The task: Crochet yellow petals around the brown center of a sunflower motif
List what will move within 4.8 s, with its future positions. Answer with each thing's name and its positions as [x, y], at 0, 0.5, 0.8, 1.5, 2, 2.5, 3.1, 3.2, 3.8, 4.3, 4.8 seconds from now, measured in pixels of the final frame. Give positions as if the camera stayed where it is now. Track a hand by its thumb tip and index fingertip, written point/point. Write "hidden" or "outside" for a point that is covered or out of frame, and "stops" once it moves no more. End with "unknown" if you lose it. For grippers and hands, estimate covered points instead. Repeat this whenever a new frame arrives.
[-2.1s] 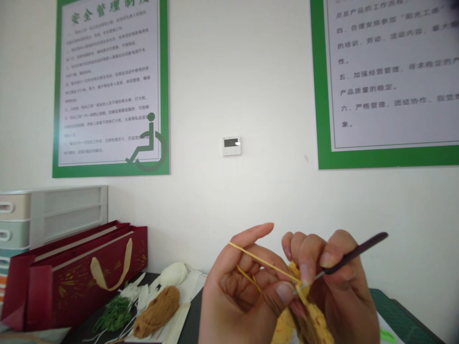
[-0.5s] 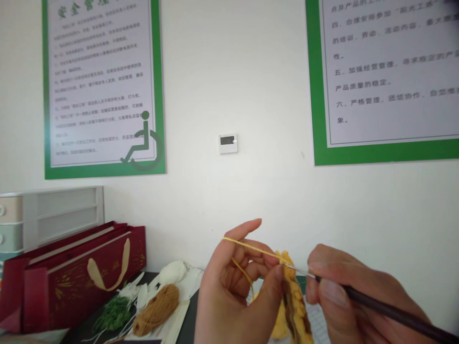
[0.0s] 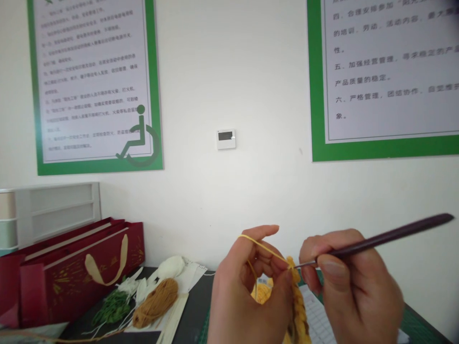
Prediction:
crochet hook with dark purple handle: [372, 243] [319, 230] [310, 235] [309, 229] [335, 233] [358, 260] [356, 270] [356, 270] [355, 290] [360, 266] [330, 307]
yellow and brown crocheted sunflower: [296, 308] [298, 324] [300, 326] [293, 304] [292, 305] [293, 303] stops
left hand: [292, 266]/[281, 231] [303, 287]/[298, 249] [309, 286]/[297, 246] [289, 256]/[269, 226] [284, 258]/[268, 228] [280, 253]/[265, 227] [281, 252]/[264, 226] [282, 252]/[264, 225] [281, 251]/[264, 225] [281, 250]/[262, 224] [287, 253]/[263, 219]
right hand: [321, 251]/[312, 264] [310, 232]/[304, 258] [303, 224]/[299, 254] [302, 231]/[298, 236] [317, 240]/[314, 242] [318, 255]/[319, 252] [316, 261]/[318, 258] [317, 262]/[318, 256] [313, 272]/[311, 266] [315, 257]/[317, 257] [306, 284]/[302, 273]

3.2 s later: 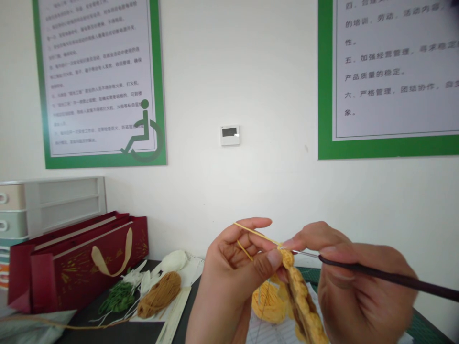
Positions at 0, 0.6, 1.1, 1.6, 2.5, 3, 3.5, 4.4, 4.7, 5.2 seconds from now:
crochet hook with dark purple handle: [372, 271] [373, 293] [376, 267] [344, 309] [317, 286] [367, 271] [354, 236] [328, 294] [347, 240] [338, 248]
yellow and brown crocheted sunflower: [301, 302] [303, 302] [300, 301] [301, 301] [282, 278] [284, 286] [282, 301] [296, 299] [298, 309] [291, 295]
left hand: [289, 250]/[270, 222] [289, 249]/[271, 222] [288, 248]/[269, 221] [295, 251]/[269, 216] [281, 238]/[238, 203] [278, 240]/[247, 207] [287, 252]/[261, 213] [300, 263]/[278, 213] [299, 283]/[289, 221] [299, 254]/[275, 215]
right hand: [327, 261]/[329, 256] [324, 272]/[323, 266] [325, 256]/[329, 257] [316, 284]/[314, 273] [294, 257]/[289, 263] [308, 252]/[301, 251] [316, 240]/[307, 247] [301, 263]/[302, 274] [340, 237]/[334, 249] [295, 247]/[303, 251]

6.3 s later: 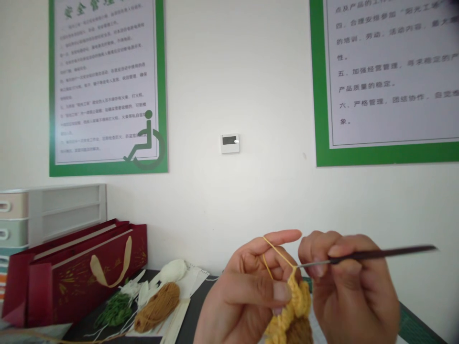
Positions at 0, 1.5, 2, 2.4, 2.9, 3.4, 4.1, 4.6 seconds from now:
crochet hook with dark purple handle: [364, 255] [353, 248] [362, 252] [344, 245] [345, 245] [330, 239] [332, 240] [328, 239]
yellow and brown crocheted sunflower: [294, 320] [290, 312] [292, 307] [292, 306] [296, 309] [293, 305] stops
left hand: [292, 301]/[293, 237] [300, 294]/[291, 243] [299, 283]/[289, 240] [306, 284]/[289, 238] [305, 285]/[290, 241] [304, 273]/[284, 238] stops
right hand: [335, 251]/[332, 260] [340, 255]/[329, 256] [337, 259]/[331, 259] [337, 253]/[325, 254] [339, 252]/[327, 255] [325, 243]/[316, 249] [326, 245]/[317, 249] [322, 242]/[315, 246]

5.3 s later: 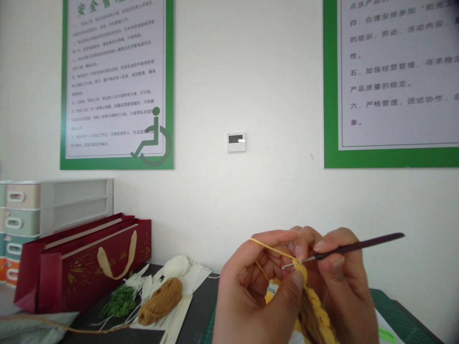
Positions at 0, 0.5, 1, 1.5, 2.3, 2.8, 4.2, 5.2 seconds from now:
crochet hook with dark purple handle: [344, 249] [333, 293] [329, 243] [319, 245] [336, 245] [354, 250] [343, 242] [375, 252]
yellow and brown crocheted sunflower: [311, 309] [290, 304] [287, 315] [301, 309] [307, 307] [318, 323] [297, 303] [283, 256]
left hand: [316, 269]/[298, 238] [299, 259]/[281, 219] [295, 283]/[296, 240] [304, 269]/[284, 223] [306, 261]/[279, 222] [325, 302]/[297, 225] [305, 262]/[286, 231] [304, 239]/[278, 217]
right hand: [333, 254]/[324, 255] [304, 268]/[311, 269] [328, 237]/[317, 257] [312, 235]/[311, 260] [326, 239]/[320, 253] [351, 252]/[337, 261] [320, 244]/[314, 246] [325, 237]/[324, 237]

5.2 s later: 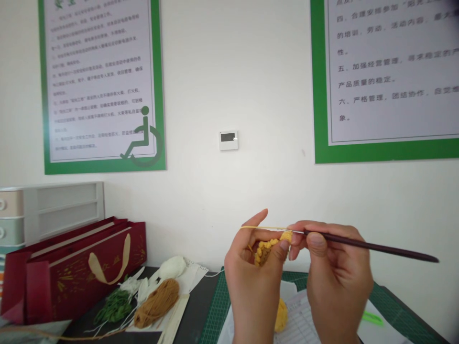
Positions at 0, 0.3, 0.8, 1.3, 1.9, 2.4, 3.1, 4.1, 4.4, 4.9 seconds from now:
crochet hook with dark purple handle: [355, 243] [331, 229] [325, 229] [326, 229] [316, 229] [315, 234] [312, 234] [319, 231] [315, 230] [315, 231]
yellow and brown crocheted sunflower: [271, 252] [264, 259] [261, 264] [260, 264] [263, 271] [261, 272] [255, 268] [267, 280] [266, 279] [258, 266]
left hand: [291, 235]/[267, 214] [284, 237]/[262, 214] [284, 245]/[261, 215] [285, 247]/[273, 230] [280, 244]/[242, 203] [278, 244]/[235, 203] [278, 249]/[241, 208] [284, 250]/[246, 210] [282, 249]/[244, 210] [279, 247]/[243, 211]
right hand: [310, 232]/[309, 231] [312, 225]/[310, 231] [308, 226]/[307, 232] [309, 227]/[307, 235] [301, 227]/[295, 234] [292, 235]/[289, 237] [289, 235]/[287, 237] [296, 230]/[290, 238] [295, 231]/[287, 238] [292, 230]/[286, 236]

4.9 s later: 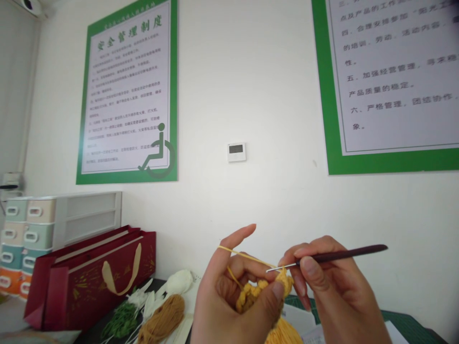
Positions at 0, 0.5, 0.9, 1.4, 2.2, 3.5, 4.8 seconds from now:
crochet hook with dark purple handle: [327, 257] [326, 257] [335, 261] [351, 310] [332, 268] [327, 272] [343, 257]
yellow and brown crocheted sunflower: [263, 294] [262, 295] [263, 296] [287, 329] [282, 314] [276, 320] [275, 327]
left hand: [286, 273]/[248, 228] [286, 276]/[253, 233] [289, 273]/[239, 225] [301, 291]/[258, 231] [298, 281]/[257, 231] [299, 286]/[262, 233] [298, 295]/[265, 240]
right hand: [301, 254]/[295, 261] [302, 253]/[298, 259] [302, 260]/[299, 263] [307, 287]/[307, 284] [312, 265]/[309, 266] [293, 273]/[298, 271] [326, 266]/[318, 266]

